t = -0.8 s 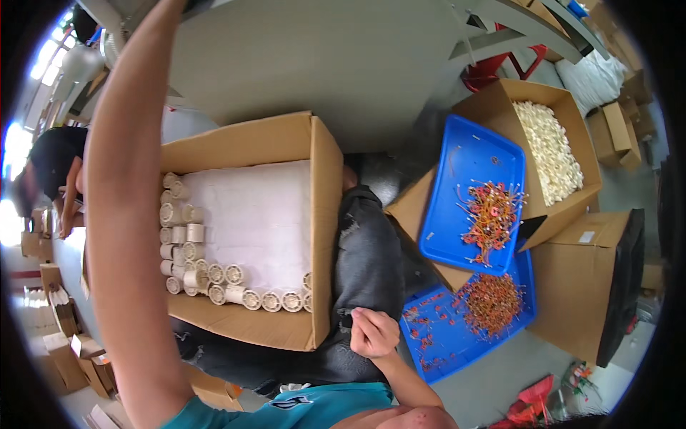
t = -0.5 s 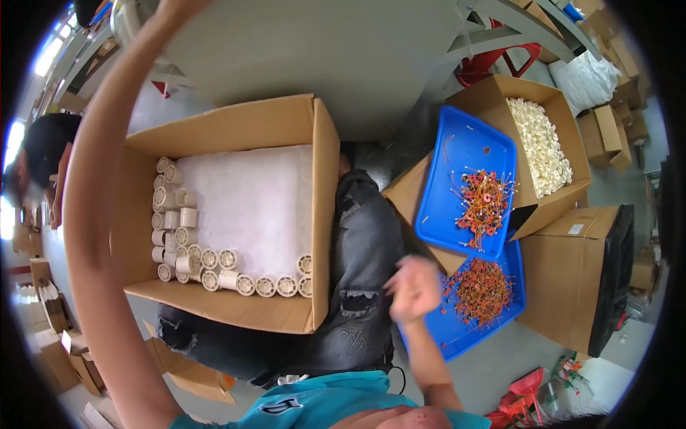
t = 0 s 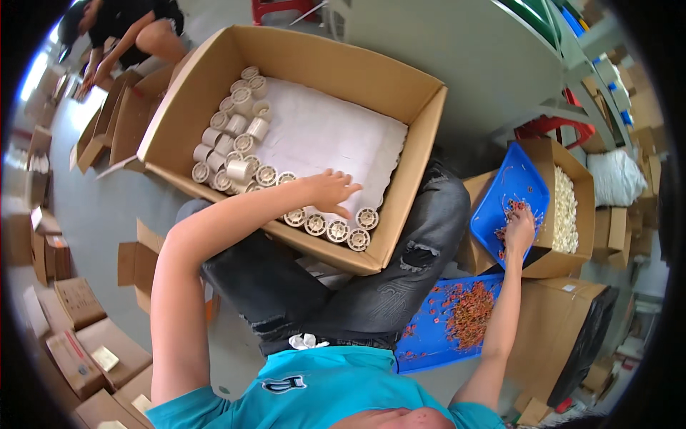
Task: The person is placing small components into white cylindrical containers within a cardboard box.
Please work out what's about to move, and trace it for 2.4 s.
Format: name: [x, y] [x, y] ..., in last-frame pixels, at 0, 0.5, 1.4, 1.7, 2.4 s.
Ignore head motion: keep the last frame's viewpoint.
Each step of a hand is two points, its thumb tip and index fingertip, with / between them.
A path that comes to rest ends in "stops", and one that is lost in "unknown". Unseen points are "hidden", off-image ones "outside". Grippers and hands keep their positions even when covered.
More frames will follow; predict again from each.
white cylindrical plastic socket: [367, 218] [367, 219] [308, 300] [307, 304] [295, 288]
small red component with yellow wire: hidden hidden [351, 262] [345, 268] [370, 262]
left hand: [349, 218]/[358, 186] [369, 235]/[367, 213] [323, 298]/[324, 275] [314, 298]/[321, 274] [330, 279]/[312, 255]
right hand: [515, 221]/[515, 215] [562, 229]/[565, 223] [365, 266]/[355, 249] [357, 277]/[353, 260] [395, 264]/[399, 251]

